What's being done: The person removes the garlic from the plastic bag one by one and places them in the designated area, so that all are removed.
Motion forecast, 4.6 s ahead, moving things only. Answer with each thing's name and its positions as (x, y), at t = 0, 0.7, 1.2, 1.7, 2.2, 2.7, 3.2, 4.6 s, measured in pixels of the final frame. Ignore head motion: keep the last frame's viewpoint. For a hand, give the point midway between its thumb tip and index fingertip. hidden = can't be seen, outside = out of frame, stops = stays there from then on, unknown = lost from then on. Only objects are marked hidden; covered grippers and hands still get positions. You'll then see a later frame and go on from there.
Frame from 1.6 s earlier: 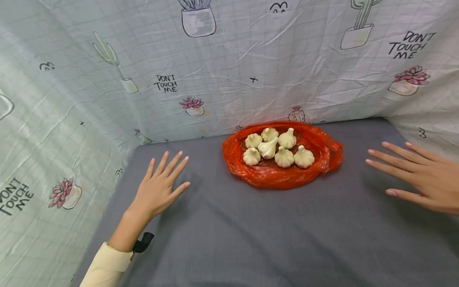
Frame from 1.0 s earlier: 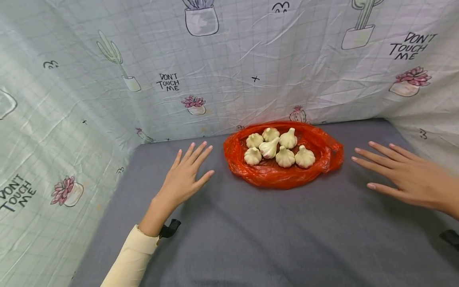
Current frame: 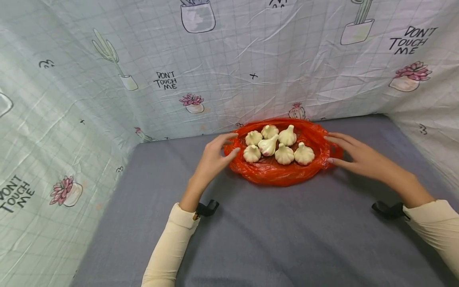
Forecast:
white garlic bulb: (252, 154) (252, 154) (252, 154) (252, 154) (253, 156) (253, 156) (251, 154) (229, 159)
left hand: (238, 142) (246, 142) (251, 146) (256, 151) (258, 150) (257, 150) (255, 148) (230, 150)

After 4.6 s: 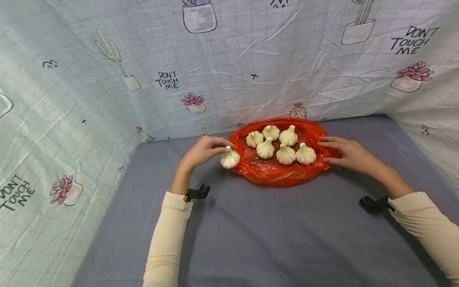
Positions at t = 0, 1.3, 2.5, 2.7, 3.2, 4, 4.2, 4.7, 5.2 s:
white garlic bulb: (229, 159) (204, 156) (183, 145) (181, 144) (174, 143) (174, 147) stops
left hand: (231, 149) (203, 147) (181, 135) (178, 134) (171, 134) (171, 138) (173, 139) (186, 130) (214, 127)

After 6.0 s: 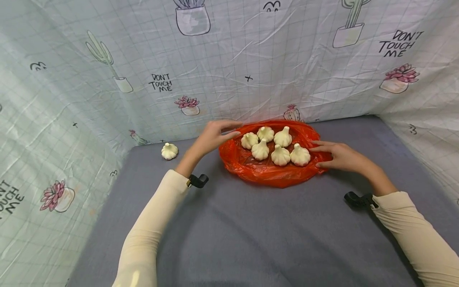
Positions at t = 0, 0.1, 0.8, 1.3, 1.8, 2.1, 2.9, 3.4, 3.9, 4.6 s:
white garlic bulb: (260, 151) (260, 151) (260, 151) (260, 151) (260, 151) (260, 150) (260, 151) (259, 150) (259, 152) (248, 147)
left hand: (240, 130) (243, 130) (260, 132) (265, 138) (264, 142) (264, 142) (264, 143) (266, 143) (263, 147) (250, 141)

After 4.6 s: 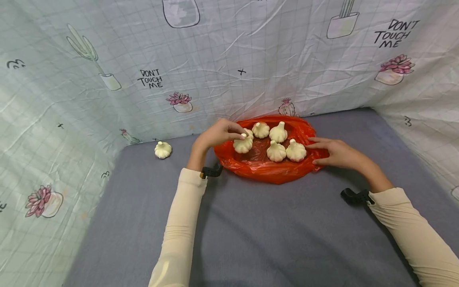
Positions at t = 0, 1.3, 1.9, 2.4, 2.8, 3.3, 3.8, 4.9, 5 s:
white garlic bulb: (242, 143) (208, 148) (199, 151) (196, 153) (192, 152) (186, 150) (181, 147) (176, 147) (175, 147)
left hand: (244, 138) (207, 141) (199, 144) (194, 146) (190, 145) (184, 143) (179, 140) (174, 140) (173, 140)

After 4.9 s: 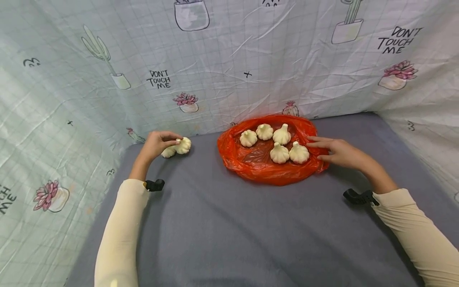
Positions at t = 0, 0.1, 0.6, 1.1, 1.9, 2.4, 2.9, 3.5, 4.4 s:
left hand: (179, 140) (179, 140) (179, 138) (179, 138) (178, 137) (196, 129) (225, 129) (272, 143) (294, 144)

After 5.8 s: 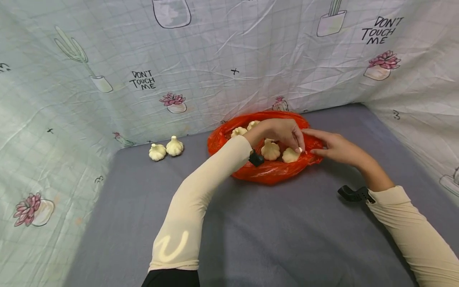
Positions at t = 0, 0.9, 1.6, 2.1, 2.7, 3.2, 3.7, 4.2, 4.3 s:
white garlic bulb: (291, 155) (293, 154) (290, 140) (270, 142) (259, 146) (242, 146) (225, 147) (214, 147) (213, 147)
left hand: (301, 152) (301, 148) (294, 130) (272, 132) (258, 136) (241, 136) (222, 136) (210, 136) (208, 136)

